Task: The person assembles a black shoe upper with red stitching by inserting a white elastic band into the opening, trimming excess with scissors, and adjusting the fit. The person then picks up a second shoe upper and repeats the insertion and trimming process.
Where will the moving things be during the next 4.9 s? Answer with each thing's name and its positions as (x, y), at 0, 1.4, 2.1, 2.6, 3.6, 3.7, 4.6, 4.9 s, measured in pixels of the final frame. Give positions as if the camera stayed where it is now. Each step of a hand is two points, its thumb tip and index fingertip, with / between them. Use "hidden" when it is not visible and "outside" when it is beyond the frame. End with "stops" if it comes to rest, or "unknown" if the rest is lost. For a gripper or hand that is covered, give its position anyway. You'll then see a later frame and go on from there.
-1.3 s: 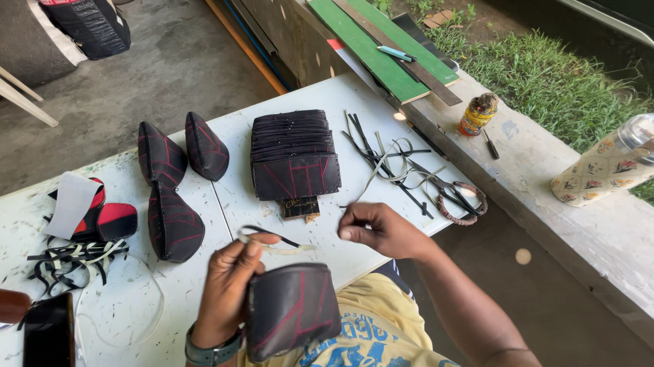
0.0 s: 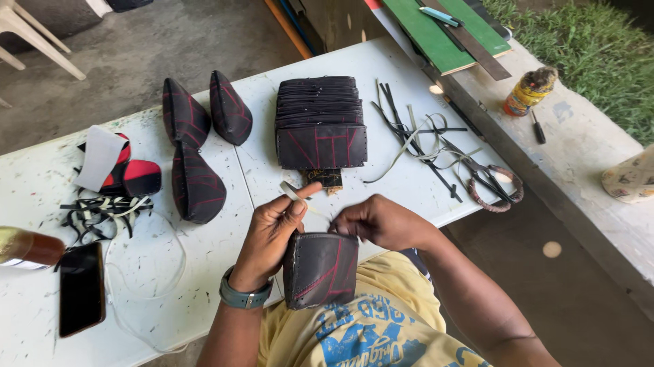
black shoe upper with red stitching: (321, 269) (337, 208) (332, 199) (322, 210) (328, 201) (328, 201) (339, 211) (338, 210)
thin black strip with white backing: (309, 207) hidden (498, 179) (382, 203) (367, 194) (365, 195) (378, 218) (381, 217)
left hand: (303, 204)/(315, 188) (364, 241)/(358, 207) (331, 212)/(322, 191) (309, 220)/(301, 204) (334, 204)/(336, 203) (333, 203)/(336, 202) (320, 215)/(339, 213) (315, 215)/(335, 212)
right hand: (351, 230)/(342, 232) (366, 244)/(366, 238) (507, 160)/(494, 148) (389, 204)/(390, 197) (353, 219)/(353, 189) (345, 213)/(346, 192) (359, 227)/(365, 223) (361, 222)/(369, 219)

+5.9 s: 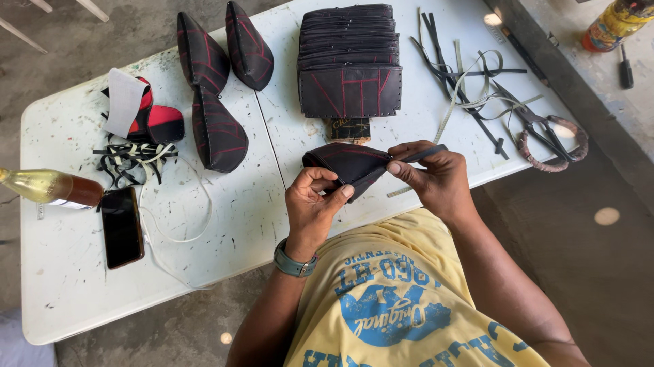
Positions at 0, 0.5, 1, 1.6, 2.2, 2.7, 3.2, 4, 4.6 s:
black shoe upper with red stitching: (347, 168) (344, 168) (339, 171) (329, 171) (330, 170) (337, 183) (327, 188) (329, 174) (358, 158)
thin black strip with white backing: (403, 160) (395, 159) (388, 160) (395, 152) (400, 157) (381, 195) (369, 204) (367, 178) (392, 160)
left hand: (349, 187)/(337, 176) (348, 186)/(332, 181) (351, 182)/(329, 169) (350, 180)/(327, 168) (344, 193)/(317, 178) (298, 239)/(282, 209) (282, 245)/(269, 214) (295, 220)/(282, 196) (279, 150)/(329, 142)
right hand: (390, 166)/(390, 163) (385, 165)/(386, 161) (375, 167)/(376, 163) (393, 153)/(393, 149) (407, 155)/(414, 155) (369, 205)/(372, 194) (354, 215)/(363, 207) (341, 195)/(354, 178) (356, 171)/(390, 136)

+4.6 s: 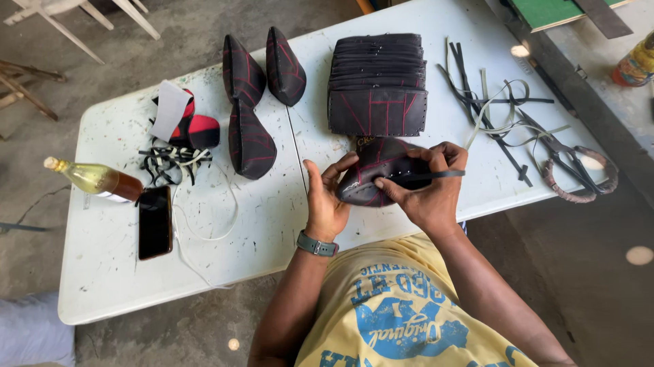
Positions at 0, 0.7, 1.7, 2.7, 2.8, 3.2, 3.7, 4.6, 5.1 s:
black shoe upper with red stitching: (380, 173) (339, 214) (351, 232) (354, 235) (354, 234) (362, 193) (373, 212) (388, 211) (391, 212)
thin black strip with white backing: (413, 177) (351, 214) (362, 225) (368, 224) (369, 223) (376, 217) (385, 211) (402, 218) (413, 219)
left hand: (307, 161)/(353, 157) (349, 184)/(352, 165) (349, 173)/(352, 182) (360, 170)/(350, 189) (359, 171)/(351, 190) (336, 157)/(336, 147) (365, 229)/(350, 194) (375, 232)/(364, 199) (374, 227)/(367, 200)
right hand: (378, 186)/(412, 155) (413, 313)/(392, 270) (364, 196)/(362, 175) (373, 208)/(369, 192) (376, 209)/(372, 185) (379, 223)/(384, 191) (401, 217)/(402, 205) (421, 219)/(426, 225) (430, 212)/(442, 208)

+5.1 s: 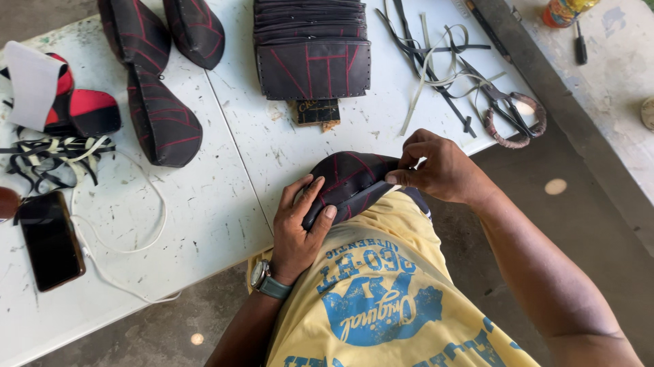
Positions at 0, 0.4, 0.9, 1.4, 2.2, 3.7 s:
black shoe upper with red stitching: (348, 186) (349, 187) (352, 187) (359, 191) (366, 196) (379, 176)
thin black strip with white backing: (372, 191) (371, 191) (366, 176) (400, 176) (401, 167) (403, 181)
left hand: (332, 207)/(320, 177) (332, 208)/(322, 179) (340, 196)/(327, 161) (372, 182)/(367, 150) (375, 185)/(375, 156) (383, 216)/(368, 191)
right hand: (388, 181)/(400, 174) (386, 177)/(400, 171) (376, 170)/(393, 167) (403, 170)/(411, 158) (413, 148)/(421, 143) (416, 170)/(417, 165)

